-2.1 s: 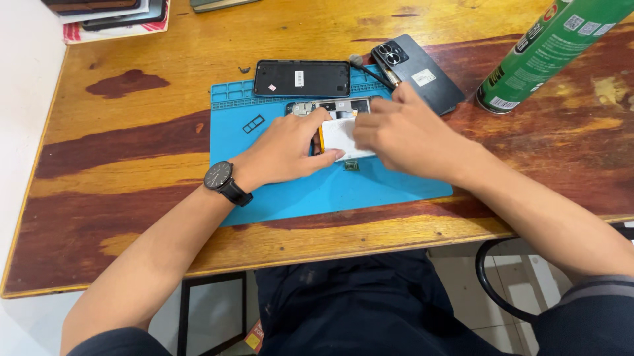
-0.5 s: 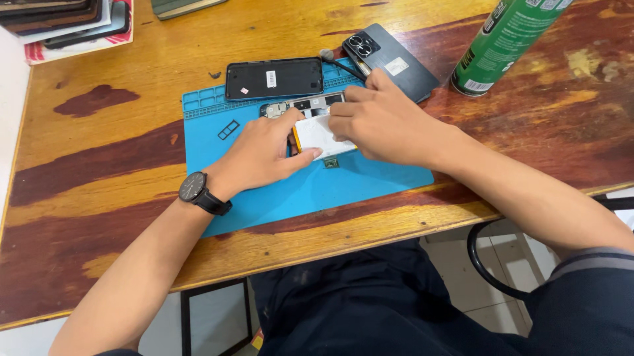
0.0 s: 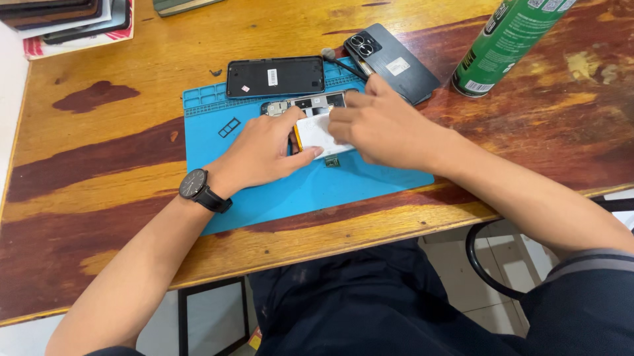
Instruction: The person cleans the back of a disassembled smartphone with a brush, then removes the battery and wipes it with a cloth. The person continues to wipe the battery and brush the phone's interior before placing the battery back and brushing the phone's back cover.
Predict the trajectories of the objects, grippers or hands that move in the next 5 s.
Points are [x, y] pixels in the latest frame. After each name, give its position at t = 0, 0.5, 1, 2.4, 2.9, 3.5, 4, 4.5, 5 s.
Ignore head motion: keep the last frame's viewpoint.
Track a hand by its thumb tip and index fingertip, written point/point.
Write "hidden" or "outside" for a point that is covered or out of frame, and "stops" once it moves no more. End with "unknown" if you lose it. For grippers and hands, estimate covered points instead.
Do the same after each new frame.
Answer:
right hand: [350, 136]/[349, 139] [351, 137]/[346, 139] [357, 138]/[337, 128] [352, 121]/[351, 124] [349, 117]/[349, 117] [338, 135]/[343, 133] [333, 130]/[331, 130] [323, 126]/[329, 124] [330, 123]/[336, 121]

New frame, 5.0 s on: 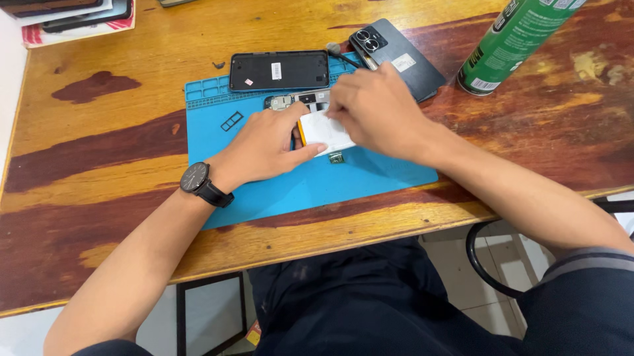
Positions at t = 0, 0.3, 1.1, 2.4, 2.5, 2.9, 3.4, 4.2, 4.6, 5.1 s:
right hand: [333, 117]/[340, 115] [335, 117]/[342, 116] [340, 115]/[344, 115] [331, 124]/[333, 126] [327, 123]/[332, 124] [330, 125]/[333, 126] [322, 127]/[325, 126] [327, 123]/[329, 122] [331, 126]/[330, 128] [334, 123]/[333, 124]

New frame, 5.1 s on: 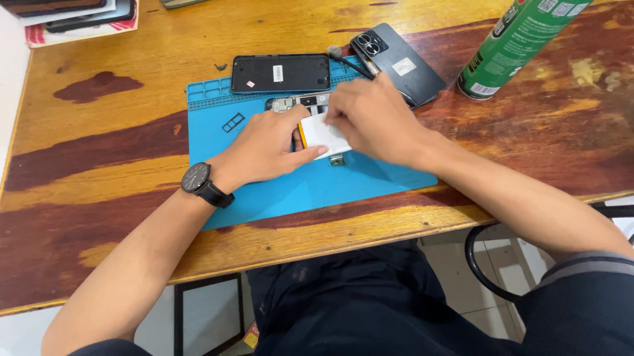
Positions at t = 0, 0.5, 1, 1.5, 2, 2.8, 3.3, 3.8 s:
left hand: [324, 151]/[309, 124] [324, 152]/[308, 124] [325, 151]/[310, 124] [324, 149]/[310, 121] [324, 149]/[311, 123] [322, 159]/[308, 129] [324, 158]/[305, 132] [324, 164]/[306, 127]
right hand: [337, 120]/[336, 122] [336, 121]/[335, 123] [339, 118]/[337, 119] [341, 115]/[343, 115] [349, 120]/[346, 122] [338, 127]/[336, 129] [336, 127]/[332, 127] [331, 137]/[335, 136]

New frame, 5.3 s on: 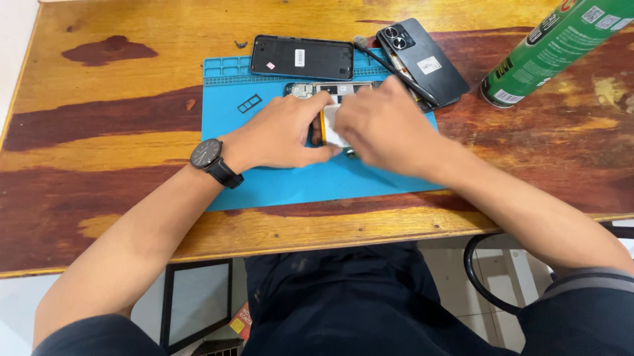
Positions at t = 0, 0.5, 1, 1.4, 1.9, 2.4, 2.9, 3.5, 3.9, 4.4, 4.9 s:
white phone battery with yellow edges: [349, 127] [317, 92] [298, 64] [287, 67] [295, 81] [296, 79] stops
small black cleaning brush: [396, 74] [396, 74] [396, 74] [398, 47] [359, 118] [405, 123] [443, 120] [440, 139] [448, 134] [412, 131] [409, 144]
left hand: [338, 154]/[328, 114] [312, 75]/[306, 75] [298, 70]/[280, 41] [286, 69]/[270, 33] [295, 70]/[273, 54] [294, 70]/[279, 55] [292, 69]/[278, 55] stops
right hand: [346, 132]/[351, 132] [377, 91]/[379, 84] [392, 84]/[399, 79] [414, 59]/[410, 42] [359, 114]/[360, 106] [391, 126]/[399, 127] [422, 127]/[441, 127] [416, 148]/[437, 143] [424, 142]/[446, 136] [398, 142]/[413, 137] [397, 154]/[421, 145]

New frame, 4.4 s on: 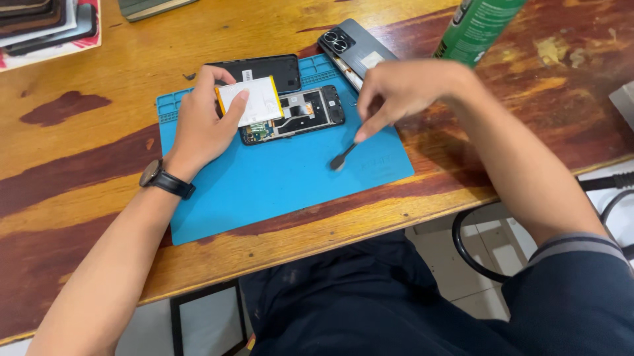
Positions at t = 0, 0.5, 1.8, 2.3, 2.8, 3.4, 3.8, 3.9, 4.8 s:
small black cleaning brush: [361, 137] [362, 149] [320, 178] [337, 168] [337, 181] [342, 167] [373, 133] [348, 149] [336, 121]
right hand: [361, 145]/[377, 137] [362, 157]/[385, 144] [324, 185]/[347, 165] [344, 172]/[370, 148] [343, 186]/[364, 163] [345, 174]/[374, 148] [366, 142]/[405, 116] [350, 156]/[382, 134] [335, 131]/[365, 117]

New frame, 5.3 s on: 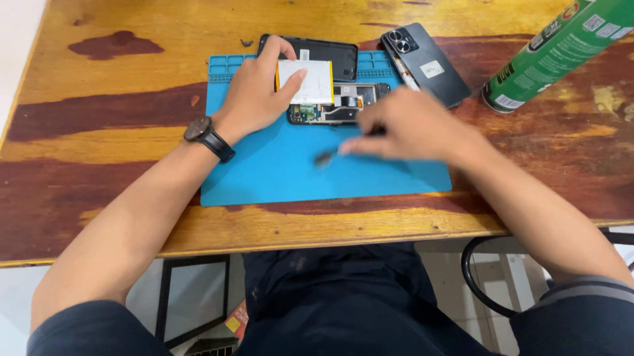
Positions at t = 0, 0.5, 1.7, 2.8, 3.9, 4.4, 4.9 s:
small black cleaning brush: [354, 143] [331, 171] [396, 161] [320, 211] [304, 192] [352, 186] [329, 190]
right hand: [345, 156]/[377, 141] [328, 177]/[347, 170] [394, 170]/[421, 155] [324, 220]/[338, 204] [328, 198]/[286, 197] [375, 192]/[332, 188] [354, 196]/[313, 195]

